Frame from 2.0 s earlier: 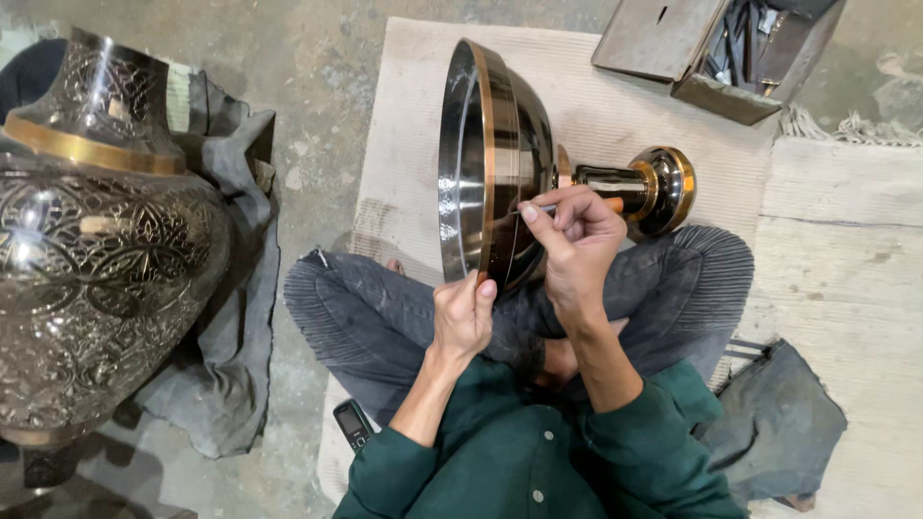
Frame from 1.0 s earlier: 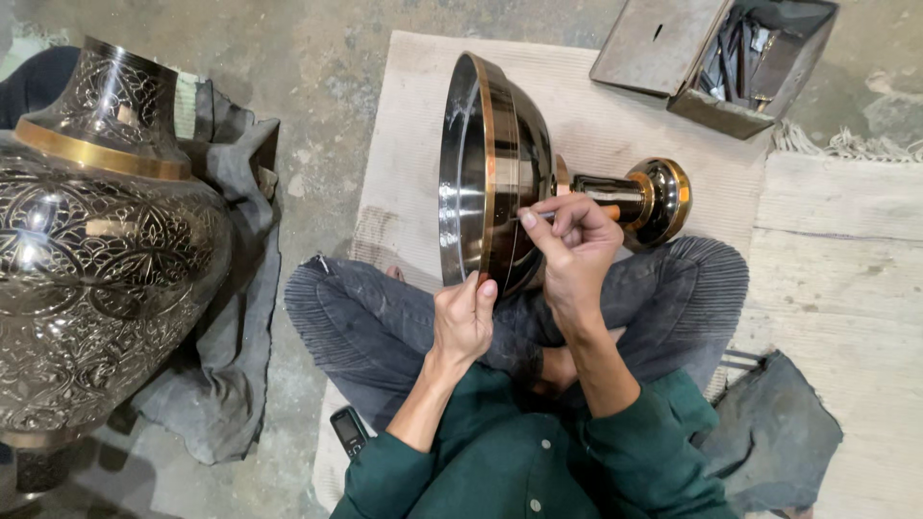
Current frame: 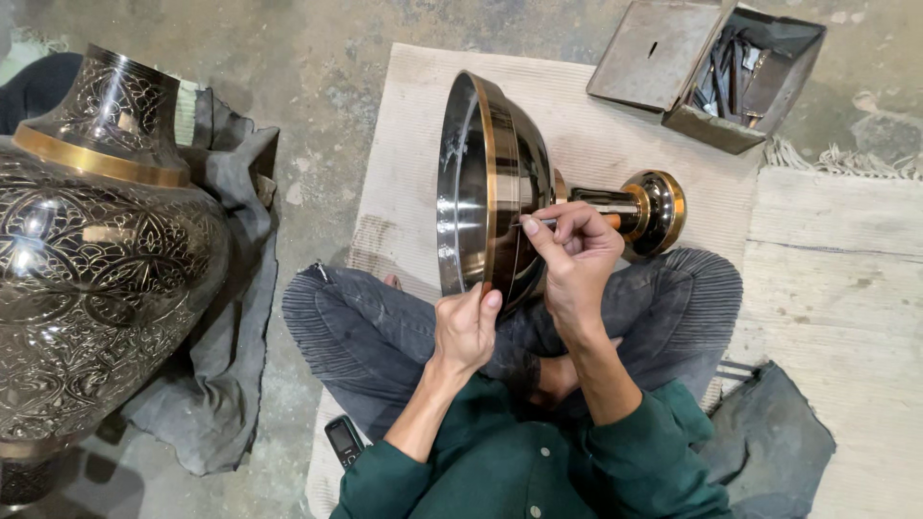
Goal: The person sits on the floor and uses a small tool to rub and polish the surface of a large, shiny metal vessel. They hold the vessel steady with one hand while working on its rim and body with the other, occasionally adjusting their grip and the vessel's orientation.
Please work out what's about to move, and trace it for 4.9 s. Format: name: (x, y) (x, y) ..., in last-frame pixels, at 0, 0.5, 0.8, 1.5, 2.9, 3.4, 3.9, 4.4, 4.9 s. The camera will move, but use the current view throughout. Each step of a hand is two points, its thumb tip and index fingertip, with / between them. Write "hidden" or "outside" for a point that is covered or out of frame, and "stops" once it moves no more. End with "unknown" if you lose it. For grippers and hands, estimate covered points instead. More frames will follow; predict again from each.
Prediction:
left hand: (496, 286)/(491, 296) (495, 289)/(490, 300) (492, 283)/(493, 287) (498, 284)/(496, 291) (504, 260)/(501, 284) (499, 285)/(496, 295) (503, 259)/(502, 279) (498, 293)/(492, 300) (500, 261)/(500, 283)

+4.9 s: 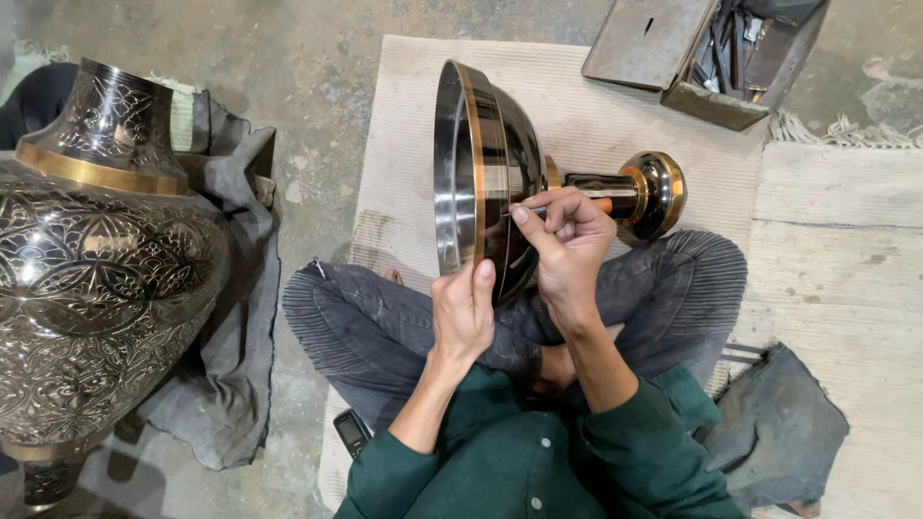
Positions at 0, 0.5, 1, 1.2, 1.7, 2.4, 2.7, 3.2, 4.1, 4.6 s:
small orange-handled tool: (568, 208) (569, 202) (567, 204) (568, 206) (567, 204) (566, 206) (566, 207) (568, 205) (693, 227) (681, 210)
left hand: (487, 260)/(490, 281) (487, 278)/(484, 292) (484, 271)/(485, 291) (485, 268)/(487, 285) (484, 262)/(486, 280) (482, 250)/(487, 265) (482, 248)/(488, 260) (482, 250)/(489, 257) (439, 181)/(426, 214) (447, 146)/(437, 175)
right hand: (520, 210)/(547, 230) (520, 205)/(550, 224) (518, 207)/(547, 227) (520, 210)/(549, 231) (519, 207)/(547, 227) (519, 207)/(548, 228) (519, 207)/(547, 229) (518, 208)/(546, 225) (661, 274)/(668, 232) (667, 263)/(653, 195)

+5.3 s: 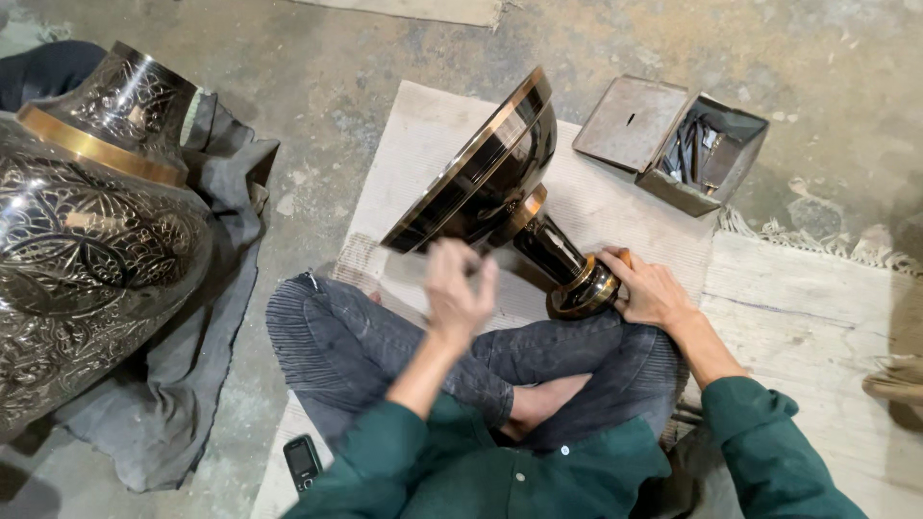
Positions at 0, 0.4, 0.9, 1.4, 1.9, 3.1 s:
shiny dark metal pedestal bowl: (508, 193) (502, 200) (460, 190) (478, 269) (488, 275) (439, 283)
small orange-handled tool: (625, 264) (619, 269) (542, 338) (447, 409) (651, 267) (583, 301)
left hand: (496, 261)/(477, 262) (555, 261)/(527, 253) (504, 282)/(490, 269) (423, 374)/(429, 344) (434, 384)/(437, 347) (437, 247)/(390, 201)
right hand: (619, 301)/(598, 254) (615, 308)/(589, 259) (524, 380)/(521, 319) (413, 485)/(421, 443) (598, 295)/(604, 282) (547, 316)/(545, 296)

